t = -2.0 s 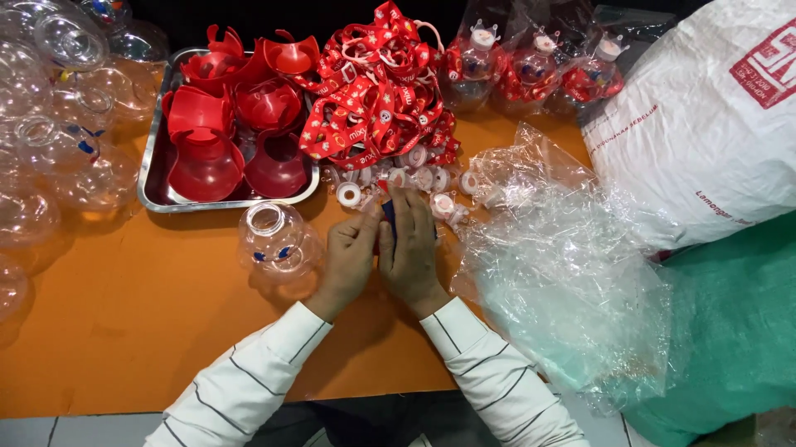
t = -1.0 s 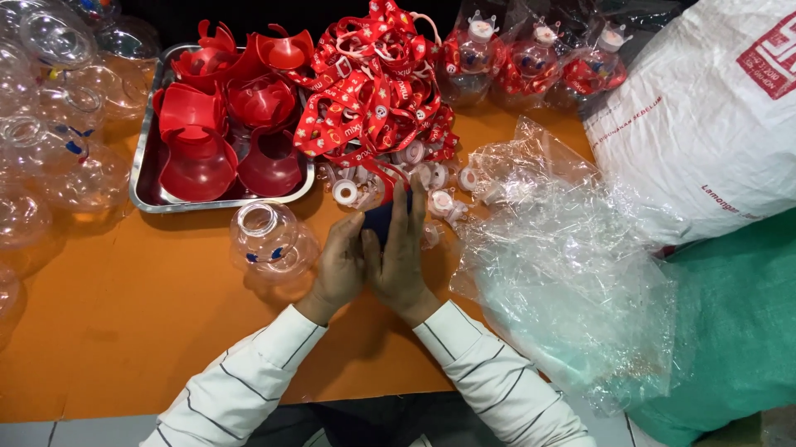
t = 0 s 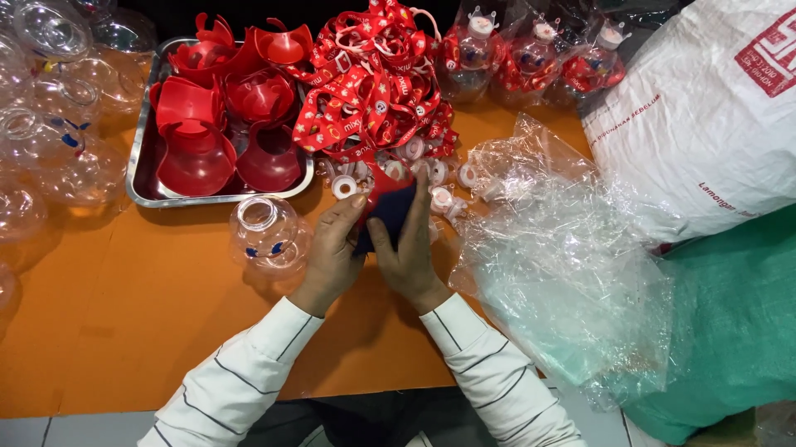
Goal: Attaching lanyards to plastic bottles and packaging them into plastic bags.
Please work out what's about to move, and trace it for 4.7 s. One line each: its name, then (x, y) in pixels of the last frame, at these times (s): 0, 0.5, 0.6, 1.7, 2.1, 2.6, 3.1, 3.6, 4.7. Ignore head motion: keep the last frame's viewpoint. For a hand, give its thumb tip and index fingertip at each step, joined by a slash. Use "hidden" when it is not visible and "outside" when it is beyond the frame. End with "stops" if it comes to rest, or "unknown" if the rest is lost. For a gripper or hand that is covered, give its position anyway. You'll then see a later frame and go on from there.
red plastic bottle cape: (386, 192) (399, 204) (393, 206) (380, 235) (347, 211) (337, 207) (350, 203) (361, 201) (365, 201)
dark blue cloth: (389, 216) (441, 199) (433, 206) (383, 247) (356, 224) (355, 218) (360, 222) (345, 238) (347, 233)
left hand: (360, 199)/(375, 201) (370, 198)/(381, 197) (366, 203)/(368, 179) (359, 204)/(387, 196) (334, 189)/(380, 193) (317, 184)/(382, 176) (327, 180)/(363, 184) (326, 175)/(360, 186) (326, 183)/(353, 193)
right hand: (373, 219)/(422, 172) (435, 185)/(418, 209) (429, 192)/(410, 215) (374, 218)/(378, 211) (362, 240)/(353, 211) (317, 290)/(331, 219) (327, 281)/(346, 209) (325, 313)/(330, 228) (335, 289)/(337, 228)

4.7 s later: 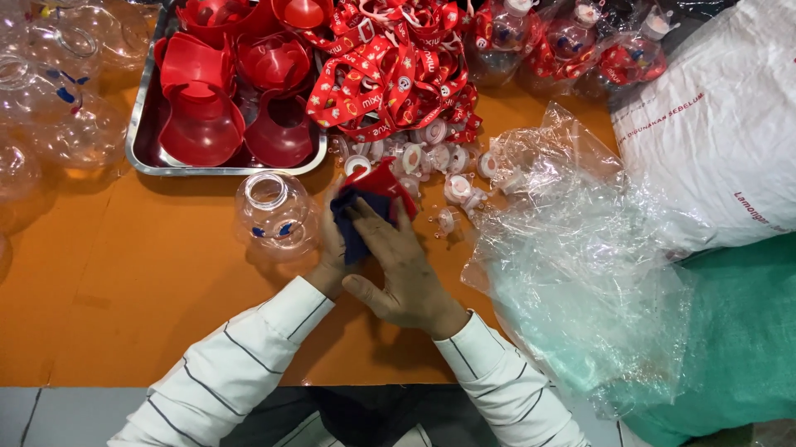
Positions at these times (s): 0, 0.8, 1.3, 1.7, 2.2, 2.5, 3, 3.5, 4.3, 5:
dark blue cloth: (357, 221) (380, 204) (361, 216) (371, 213) (360, 228) (377, 215) (364, 226) (379, 212) (407, 221) (372, 215)
left hand: (337, 165)/(365, 177) (339, 171)/(371, 174) (335, 174)/(367, 181) (332, 168)/(366, 170) (340, 176)/(377, 181) (348, 181)/(385, 183) (345, 181)/(385, 177) (336, 170)/(368, 175) (362, 197)/(383, 163) (340, 182)/(373, 174)
right hand: (341, 282)/(346, 215) (339, 264)/(368, 188) (356, 278)/(348, 218) (342, 274)/(358, 210) (368, 287)/(356, 228) (357, 268)/(370, 198) (370, 289)/(360, 226) (344, 267)/(367, 214) (394, 228)/(380, 227) (365, 265)/(352, 215)

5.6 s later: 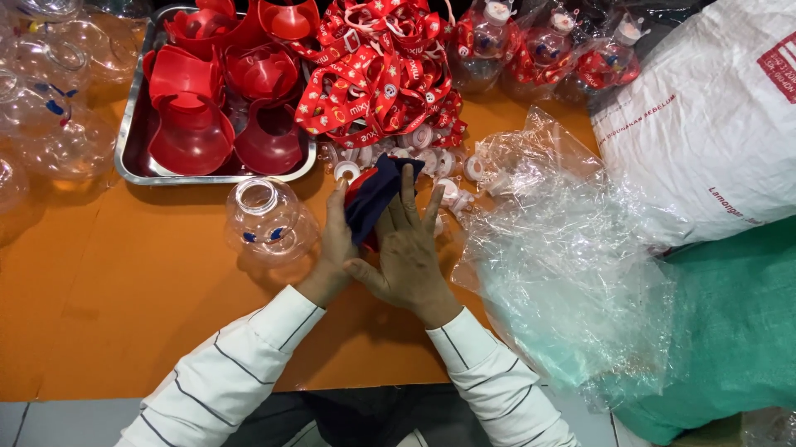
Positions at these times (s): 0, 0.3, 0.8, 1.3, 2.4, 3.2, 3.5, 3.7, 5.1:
red plastic bottle cape: (359, 190) (361, 185) (371, 191) (377, 194) (375, 196) (371, 194) (374, 189) (389, 205) (380, 196)
dark blue cloth: (377, 196) (371, 199) (348, 217) (353, 212) (347, 233) (358, 230) (394, 242) (451, 207) (405, 209)
left hand: (336, 182)/(363, 177) (335, 182)/(362, 180) (330, 171)/(359, 180) (322, 188)/(345, 191) (341, 185)/(368, 193) (342, 166)/(383, 178) (355, 174)/(382, 175) (371, 170)/(387, 180) (333, 192)/(412, 191)
right hand: (338, 268)/(369, 182) (336, 269)/(365, 184) (363, 276)/(342, 231) (345, 284)/(344, 215) (354, 289)/(339, 222) (353, 257)/(351, 212) (381, 234)/(367, 209) (426, 205)/(430, 198) (397, 221)/(403, 174)

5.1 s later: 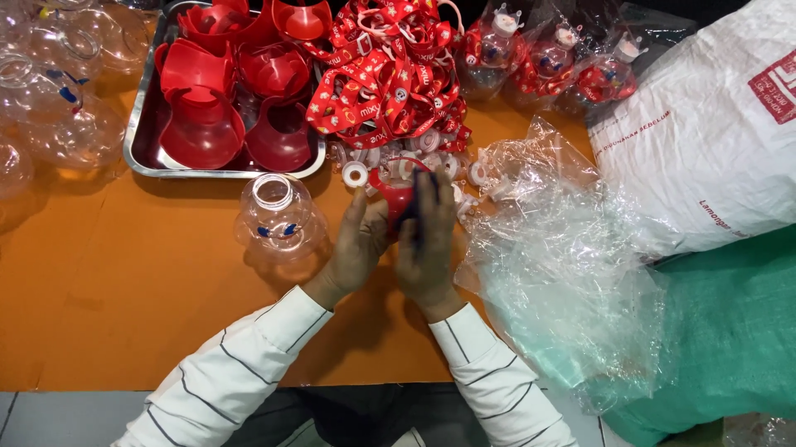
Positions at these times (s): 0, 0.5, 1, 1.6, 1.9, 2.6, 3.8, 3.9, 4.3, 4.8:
red plastic bottle cape: (398, 195) (392, 202) (403, 228) (404, 256) (409, 235) (408, 244) (376, 279) (376, 279) (373, 284) (379, 291)
dark blue cloth: (420, 209) (414, 214) (441, 212) (427, 222) (473, 198) (465, 217) stops
clear bottle with blue eyes: (281, 217) (281, 217) (281, 217) (281, 217) (281, 217) (281, 217) (333, 250) (334, 255) (337, 263) (344, 271)
left hand: (353, 188)/(428, 191) (377, 222)/(398, 239) (381, 198)/(379, 249) (407, 207)/(383, 250) (415, 222)/(381, 246) (386, 240)/(367, 219) (365, 278)/(334, 212) (369, 278)/(341, 221) (365, 290)/(348, 224) (369, 303)/(362, 235)
right hand: (411, 220)/(421, 174) (415, 223)/(423, 176) (440, 203)/(417, 211) (414, 208)/(400, 206) (458, 183)/(443, 197) (454, 216)/(418, 230) (380, 236)/(381, 259) (381, 235)/(382, 258) (373, 235)/(377, 257) (373, 235)/(371, 259)

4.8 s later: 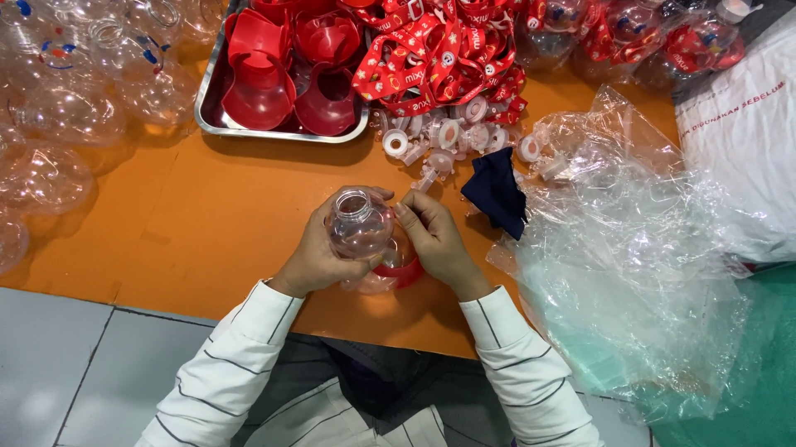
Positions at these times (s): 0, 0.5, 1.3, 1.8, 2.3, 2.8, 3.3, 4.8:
red plastic bottle cape: (399, 258) (401, 261) (399, 260) (403, 228) (391, 218) (365, 213) (361, 209) (339, 204)
clear bottle with blue eyes: (362, 232) (366, 236) (367, 235) (375, 219) (367, 214) (365, 201) (358, 200) (340, 200)
left hand: (384, 266)/(383, 199) (387, 271)/(388, 204) (384, 263)/(385, 196) (378, 238)/(376, 183) (369, 252)/(352, 165) (391, 238)/(357, 179) (391, 239)/(364, 180) (352, 223)/(318, 165)
right hand: (398, 202)/(395, 226) (397, 204)/(395, 227) (400, 199)/(398, 228) (445, 185)/(426, 185) (378, 236)/(397, 173) (399, 202)/(381, 181) (363, 239)/(385, 183) (362, 250)/(376, 183)

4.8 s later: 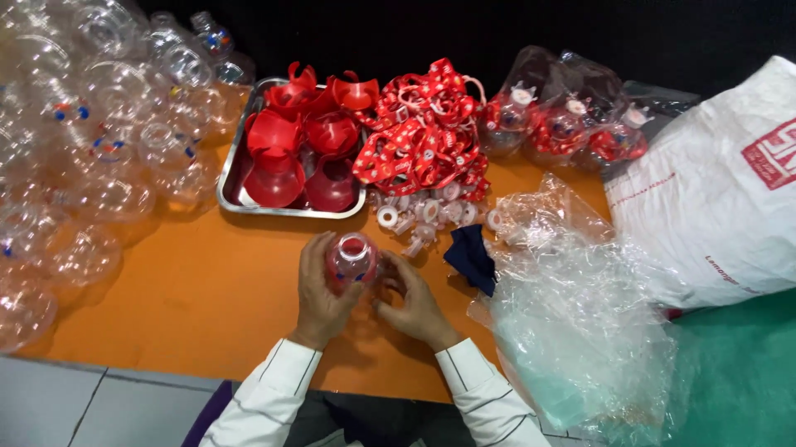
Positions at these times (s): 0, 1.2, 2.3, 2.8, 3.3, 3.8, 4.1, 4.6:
red lanyard with pink ring: hidden (442, 103) (478, 133) (454, 291) (425, 316) (417, 349) (436, 366) (506, 355)
left hand: (366, 284)/(335, 237) (304, 264)/(320, 230) (308, 270)/(317, 249) (432, 301)/(445, 283) (417, 286)/(421, 290) (399, 289)/(393, 322) (418, 328)/(385, 370) (384, 370)/(394, 365)
right hand: (368, 306)/(379, 250) (419, 125)/(431, 113) (536, 104)/(533, 98) (496, 257)/(500, 249) (473, 304)/(453, 256) (465, 331)/(460, 350) (511, 324)/(508, 350) (674, 302)/(660, 328)

